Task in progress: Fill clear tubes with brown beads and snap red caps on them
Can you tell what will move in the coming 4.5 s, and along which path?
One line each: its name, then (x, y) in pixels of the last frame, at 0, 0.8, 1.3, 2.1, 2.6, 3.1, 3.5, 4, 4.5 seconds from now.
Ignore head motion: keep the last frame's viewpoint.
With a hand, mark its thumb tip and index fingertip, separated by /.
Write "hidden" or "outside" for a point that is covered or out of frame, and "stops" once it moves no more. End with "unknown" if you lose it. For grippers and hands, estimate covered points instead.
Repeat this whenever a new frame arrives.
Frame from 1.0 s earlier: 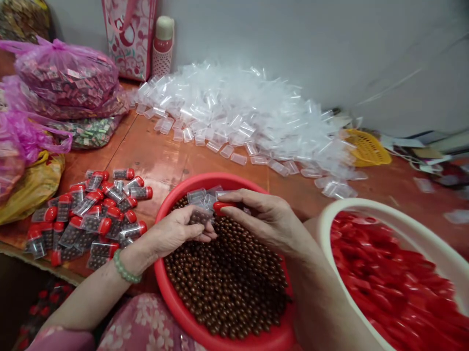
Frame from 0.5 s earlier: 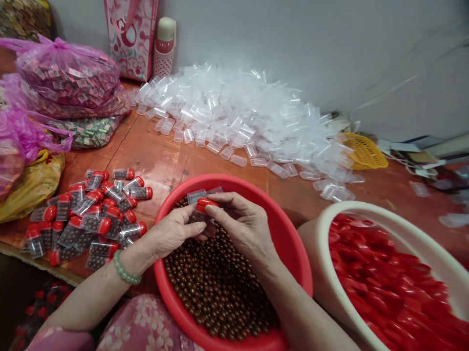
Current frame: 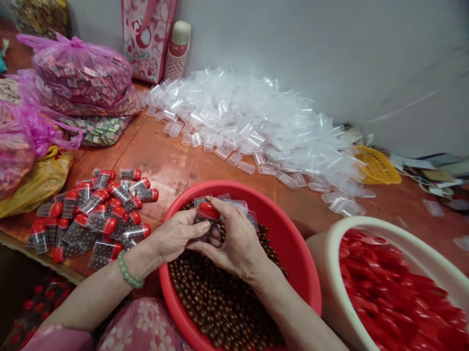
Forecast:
clear tube of brown beads: (206, 222) (202, 221) (202, 218) (202, 225) (199, 238) (183, 235) (125, 192) (129, 194) (129, 194)
red cap: (208, 210) (208, 212) (208, 208) (204, 210) (203, 223) (188, 224) (133, 196) (139, 199) (139, 199)
clear tube of brown beads: hidden hidden hidden hidden hidden hidden (204, 216) (208, 225) hidden
left hand: (220, 225)/(218, 228) (220, 227)/(229, 213) (221, 224)/(229, 210) (222, 221)/(224, 220) (203, 204)/(217, 221) (180, 207)/(186, 233) (132, 189)/(127, 186) (188, 222)/(198, 213) (190, 227)/(196, 223)
right hand: (189, 247)/(208, 200) (216, 214)/(218, 215) (215, 210)/(217, 210) (193, 231)/(205, 201) (189, 236)/(197, 213) (192, 237)/(188, 211) (215, 221)/(204, 210) (219, 229)/(210, 230) (195, 247)/(184, 230)

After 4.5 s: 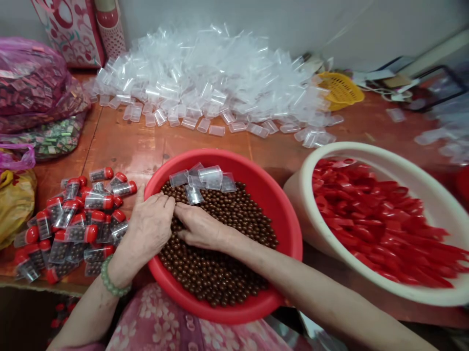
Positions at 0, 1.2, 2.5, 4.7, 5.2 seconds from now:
clear tube of brown beads: hidden (179, 211) (185, 214) stops
left hand: (167, 212)/(174, 207) (193, 214)/(184, 201) (201, 222)/(192, 206) (201, 222)/(196, 211) (200, 222)/(199, 211)
right hand: (181, 228)/(168, 216) (362, 204)/(412, 177) unknown

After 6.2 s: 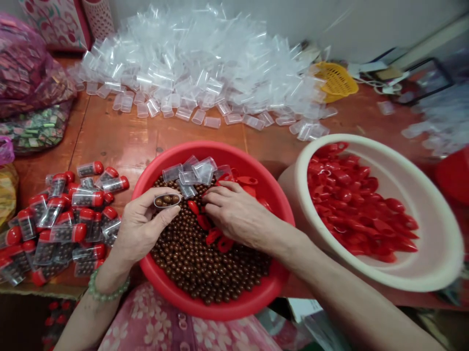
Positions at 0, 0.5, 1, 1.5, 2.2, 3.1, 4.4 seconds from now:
clear tube of brown beads: (167, 203) (170, 208) (170, 210) (160, 203) (171, 210) stops
red cap: hidden hidden hidden hidden (200, 201) (200, 201) (175, 197)
left hand: (181, 208)/(180, 197) (180, 213)/(183, 204) (184, 221)/(191, 210) (175, 210)/(177, 199) (193, 225)/(184, 203) (192, 221)/(190, 209) (195, 222)/(190, 213)
right hand: (208, 214)/(209, 215) (181, 201)/(181, 203) (187, 194)/(185, 196) (185, 216)/(183, 213) (204, 177)/(200, 176) (198, 204)/(198, 195) (179, 197)/(175, 193)

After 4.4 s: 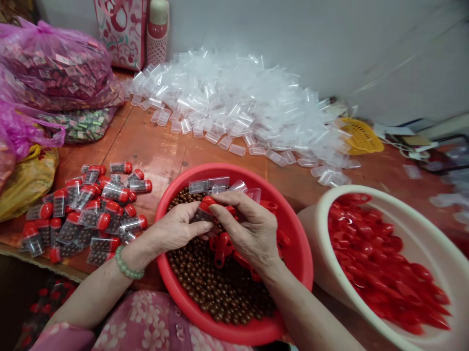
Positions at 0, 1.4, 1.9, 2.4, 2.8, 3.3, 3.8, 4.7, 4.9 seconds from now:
clear tube of brown beads: (204, 215) (195, 219) (189, 232) (157, 200) (139, 181) hidden hidden hidden hidden
red cap: (209, 205) (195, 205) (177, 197) (162, 190) (151, 185) hidden hidden hidden hidden
clear tube of brown beads: hidden hidden hidden hidden (198, 185) (196, 193) (194, 201) (198, 236) (197, 223)
left hand: (229, 230)/(220, 223) (217, 216)/(222, 212) unknown
right hand: (212, 206)/(210, 201) (187, 227)/(193, 196) (179, 233)/(177, 208) (232, 220)/(224, 215) (217, 216)/(211, 223) (197, 192)/(193, 189) (181, 207)/(189, 210) (183, 232)/(188, 239) (188, 230)/(184, 233)

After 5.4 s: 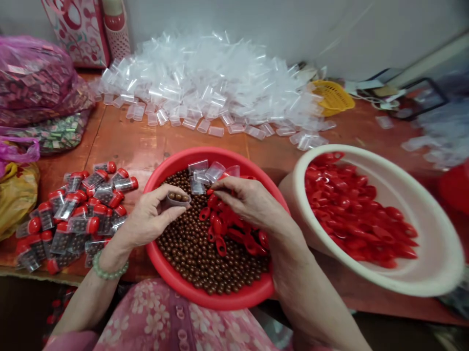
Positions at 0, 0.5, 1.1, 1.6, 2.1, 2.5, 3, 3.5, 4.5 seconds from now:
red cap: hidden hidden (210, 185) (194, 204) (216, 185) (202, 189) (194, 194) (210, 191) (183, 191)
left hand: (190, 212)/(192, 203) (189, 208)/(186, 192) (197, 209)/(187, 196) (192, 204)/(183, 192) (197, 207)/(192, 196) (198, 214)/(204, 203) (197, 215)/(203, 205) (193, 207)/(196, 199) (197, 212)/(196, 206)
right hand: (218, 193)/(210, 194) (204, 208)/(204, 213) (214, 186)/(219, 176) (199, 209)/(189, 200) (210, 195)/(211, 176) (198, 195)/(202, 180) (191, 198)/(192, 188) (205, 194)/(211, 186) (190, 191)/(189, 187)

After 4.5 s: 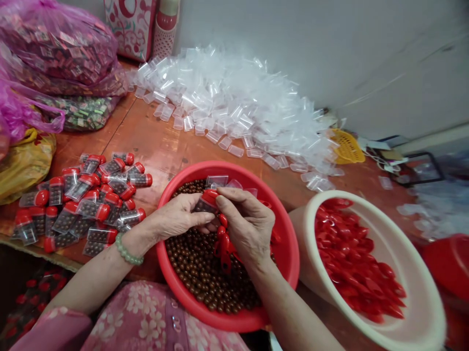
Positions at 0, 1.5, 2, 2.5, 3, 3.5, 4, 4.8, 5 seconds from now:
clear tube of brown beads: (206, 209) (215, 203) (216, 206) (205, 215) (150, 186) (112, 166) hidden hidden hidden
red cap: (211, 197) (224, 186) (223, 187) (211, 198) (159, 177) (124, 162) hidden hidden hidden
clear tube of brown beads: hidden hidden hidden hidden hidden (215, 194) (209, 197) (206, 207) (205, 210)
left hand: (225, 222)/(221, 215) (200, 177)/(222, 200) (210, 182)/(227, 204) (212, 175)/(228, 203) unknown
right hand: (219, 199)/(219, 195) (193, 214)/(227, 181) (195, 217)/(227, 178) (186, 225)/(211, 190) (198, 228)/(208, 185) (220, 205)/(210, 202) (198, 200)/(204, 194) (194, 218)/(184, 221) (196, 228)/(178, 223)

